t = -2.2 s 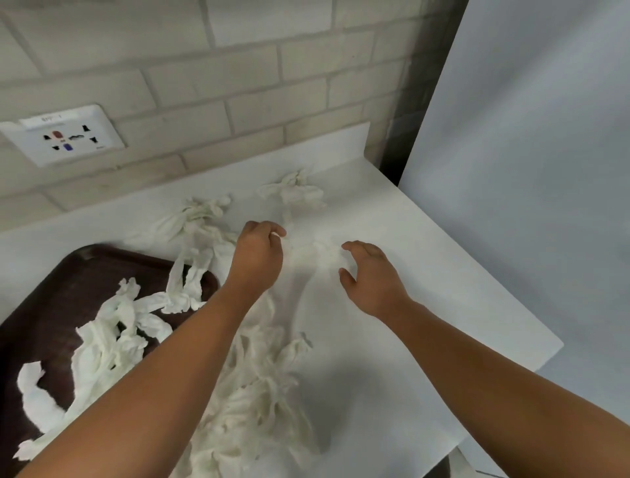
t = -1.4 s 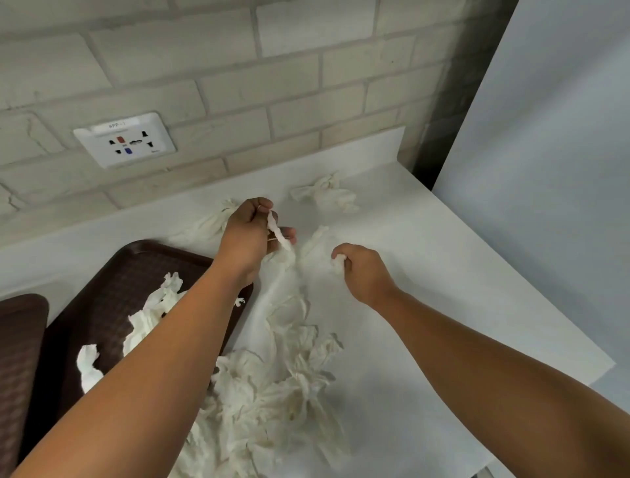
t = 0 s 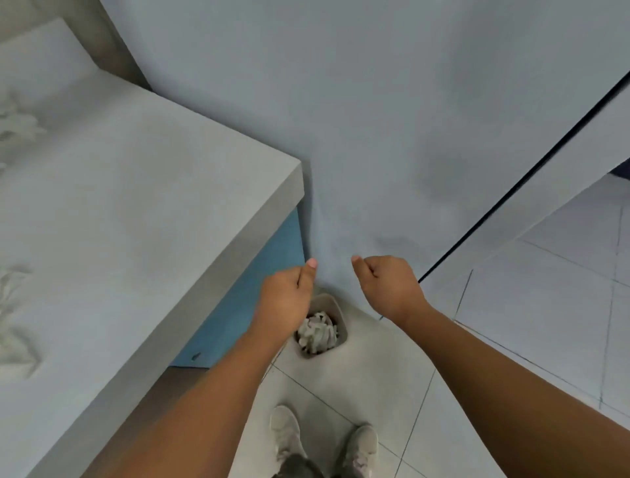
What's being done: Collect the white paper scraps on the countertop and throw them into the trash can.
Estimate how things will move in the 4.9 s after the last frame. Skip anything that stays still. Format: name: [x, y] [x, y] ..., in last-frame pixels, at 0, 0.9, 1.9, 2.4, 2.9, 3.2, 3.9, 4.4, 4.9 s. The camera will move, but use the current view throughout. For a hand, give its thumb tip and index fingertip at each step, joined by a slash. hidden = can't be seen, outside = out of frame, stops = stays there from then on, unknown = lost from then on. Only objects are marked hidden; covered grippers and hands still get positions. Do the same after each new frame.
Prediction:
left hand: [310, 259]/[296, 295] [315, 316]/[317, 325] [303, 318]/[306, 318] [316, 317]/[317, 304] [325, 274]/[324, 249] [293, 239]/[282, 204] [22, 198]/[5, 167] outside outside
right hand: [358, 254]/[378, 284] [344, 320]/[346, 329] [325, 332]/[323, 316] [339, 324]/[337, 306] [347, 271]/[351, 247] [336, 229]/[337, 191] [97, 187]/[98, 152] [14, 178]/[15, 158] [0, 142]/outside

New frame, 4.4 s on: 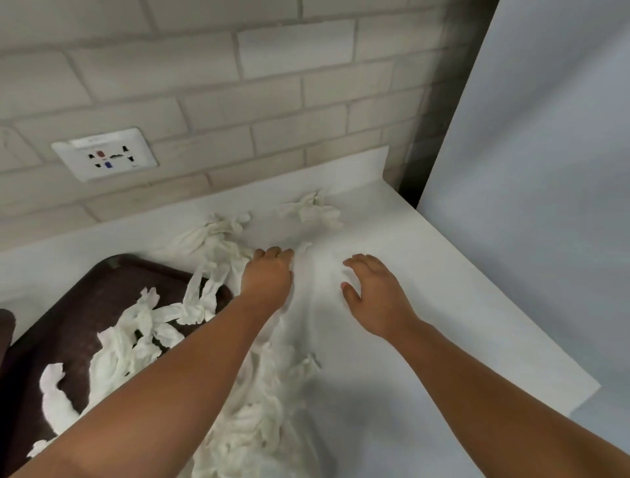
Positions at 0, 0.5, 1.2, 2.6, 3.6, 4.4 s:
crumpled white paper clump: [313, 209] [313, 209] [307, 252] hidden hidden outside
narrow white paper strip: [299, 249] [285, 252] [259, 256] hidden outside outside
left hand: [288, 271]/[289, 256] [271, 227]/[266, 249] [277, 246]/[259, 259] outside outside outside/[435, 461]
right hand: [346, 284]/[347, 263] [322, 229]/[324, 205] [312, 249]/[320, 245] outside outside outside

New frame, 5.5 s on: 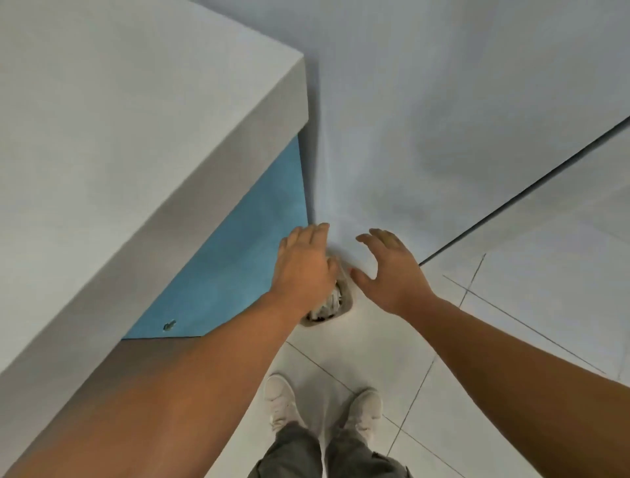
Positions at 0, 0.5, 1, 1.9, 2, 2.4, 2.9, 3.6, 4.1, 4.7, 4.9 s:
left hand: [330, 255]/[322, 225] [334, 117]/[293, 69] outside outside outside outside outside outside outside/[68, 115] [328, 211]/[311, 255] [323, 235]/[311, 267]
right hand: [351, 271]/[360, 239] [376, 132]/[383, 65] outside outside outside outside outside outside [246, 22]/[307, 108] [369, 201]/[391, 240] [364, 219]/[380, 252]

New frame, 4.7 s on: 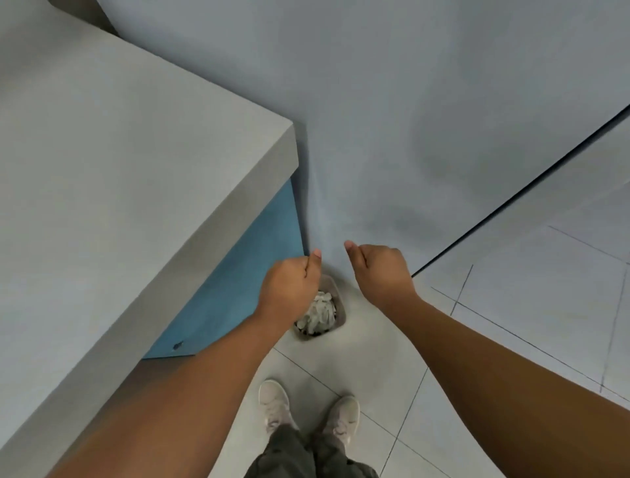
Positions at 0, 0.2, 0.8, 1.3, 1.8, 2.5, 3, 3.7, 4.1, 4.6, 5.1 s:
crumpled white paper piece: hidden hidden hidden hidden hidden hidden outside outside outside outside [40, 323]
left hand: [316, 249]/[302, 285] [313, 265]/[304, 293] [308, 312]/[308, 297] [293, 313]/[292, 304] [301, 310]/[304, 296] [302, 263]/[292, 228] [99, 272]/[64, 214] outside outside outside outside
right hand: [349, 239]/[367, 272] [347, 252]/[361, 279] [348, 307]/[343, 309] [323, 310]/[320, 307] [328, 316]/[328, 301] [335, 258]/[343, 224] [158, 276]/[151, 213] outside outside outside outside/[34, 336]

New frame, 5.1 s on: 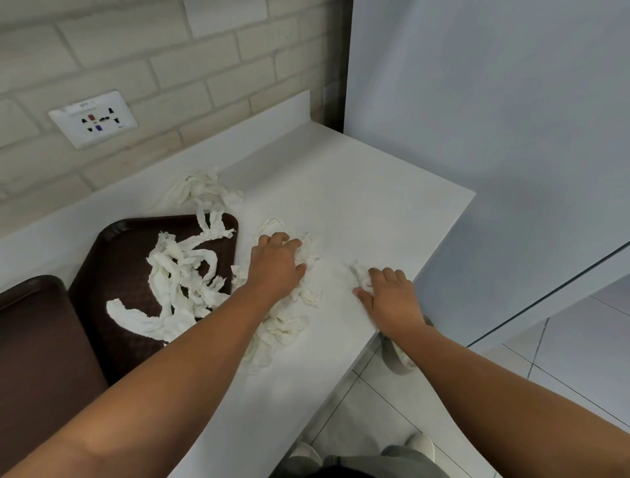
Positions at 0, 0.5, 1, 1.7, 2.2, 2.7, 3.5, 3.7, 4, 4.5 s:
crumpled white paper piece: [362, 276] [374, 260] [454, 240] [584, 270] [512, 318] [470, 326] [425, 334] [420, 336] hidden hidden
bunch of white paper shreds: [295, 243] [299, 230] [368, 226] hidden hidden hidden [415, 338] [415, 338] hidden hidden
left hand: [303, 262]/[299, 241] [294, 213]/[299, 215] [391, 170]/[377, 208] [563, 242]/[523, 269] [476, 299]/[468, 319] [433, 325]/[428, 340] [415, 323]/[410, 327] [415, 318]/[409, 321] [431, 312]/[424, 314] [497, 278]/[482, 262]
right hand: [360, 289]/[372, 279] [392, 257]/[375, 245] [444, 223]/[457, 257] [568, 255]/[598, 284] [503, 308]/[513, 327] [459, 328]/[467, 346] [432, 335]/[424, 330] [425, 339]/[425, 328] [444, 337]/[441, 327] [508, 283]/[510, 269]

